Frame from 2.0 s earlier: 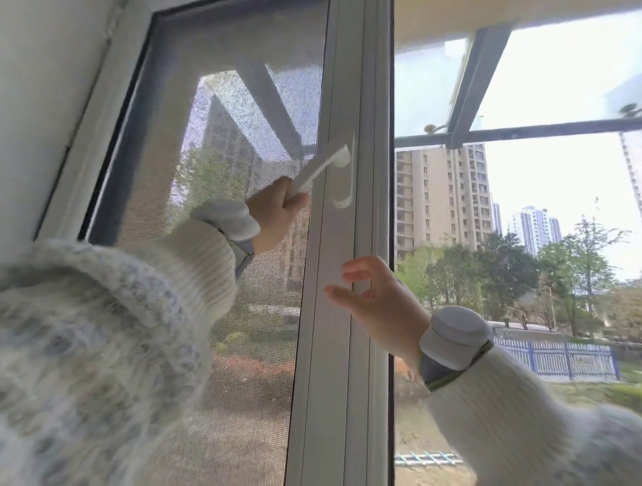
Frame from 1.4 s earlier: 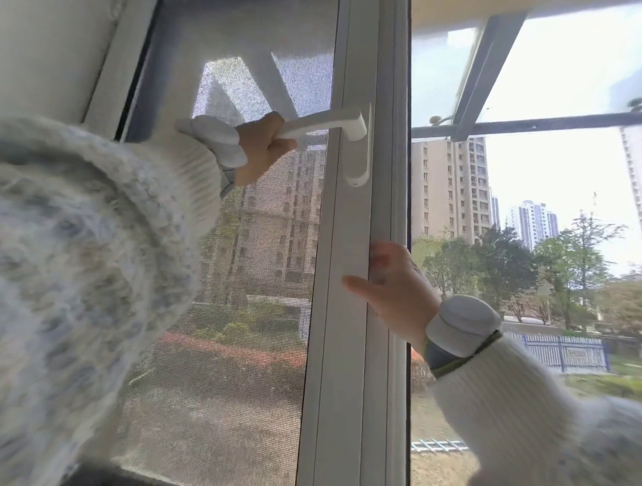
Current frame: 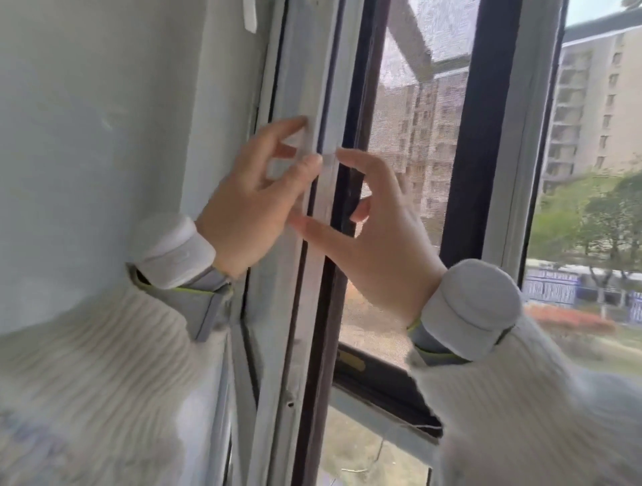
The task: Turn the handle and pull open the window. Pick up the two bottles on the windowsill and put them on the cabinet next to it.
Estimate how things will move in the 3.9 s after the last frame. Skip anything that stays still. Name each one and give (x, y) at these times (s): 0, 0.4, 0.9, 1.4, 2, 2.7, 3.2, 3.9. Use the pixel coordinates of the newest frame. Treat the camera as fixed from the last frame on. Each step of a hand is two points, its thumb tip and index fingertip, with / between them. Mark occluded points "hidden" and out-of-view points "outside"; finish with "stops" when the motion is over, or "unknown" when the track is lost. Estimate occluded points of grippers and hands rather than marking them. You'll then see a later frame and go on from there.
white-framed window sash: (301, 230) (235, 239) (207, 445) stops
white window handle: (250, 14) outside hidden hidden hidden hidden hidden hidden
left hand: (316, 149)/(316, 106) (191, 120)/(211, 96) (255, 245)/(253, 199) (488, 485)/(472, 438) outside outside outside outside
right hand: (291, 217)/(330, 144) (185, 208)/(231, 128) (269, 256)/(309, 183) outside/(506, 441) outside outside outside outside

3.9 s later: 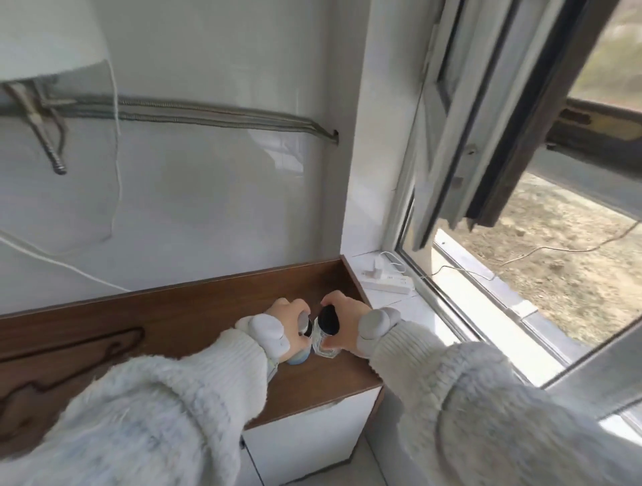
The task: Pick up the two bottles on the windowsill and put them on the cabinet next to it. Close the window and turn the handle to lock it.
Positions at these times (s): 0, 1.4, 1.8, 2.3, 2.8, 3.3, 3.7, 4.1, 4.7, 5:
dark bottle with silver cap: (300, 338) (262, 349) hidden hidden hidden hidden hidden hidden hidden hidden
clear bottle with black cap: (326, 332) (295, 348) hidden hidden hidden hidden hidden hidden hidden hidden
left hand: (309, 333)/(308, 307) (287, 265)/(280, 237) (294, 101)/(283, 61) outside unknown
right hand: (323, 344)/(323, 300) (283, 274)/(293, 237) (281, 116)/(297, 57) unknown

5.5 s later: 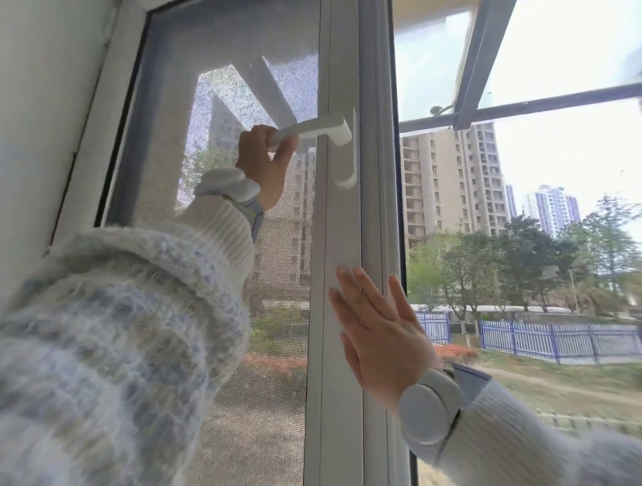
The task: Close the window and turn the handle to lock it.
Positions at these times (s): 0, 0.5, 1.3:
white-framed window sash: (241, 246) (241, 245) (213, 247)
white window handle: (309, 128) (310, 133) (327, 149)
left hand: (292, 130)/(278, 138) (293, 134)/(281, 150) (316, 165)/(309, 199)
right hand: (344, 326)/(329, 285) (339, 334)/(336, 298) (321, 340)/(331, 279)

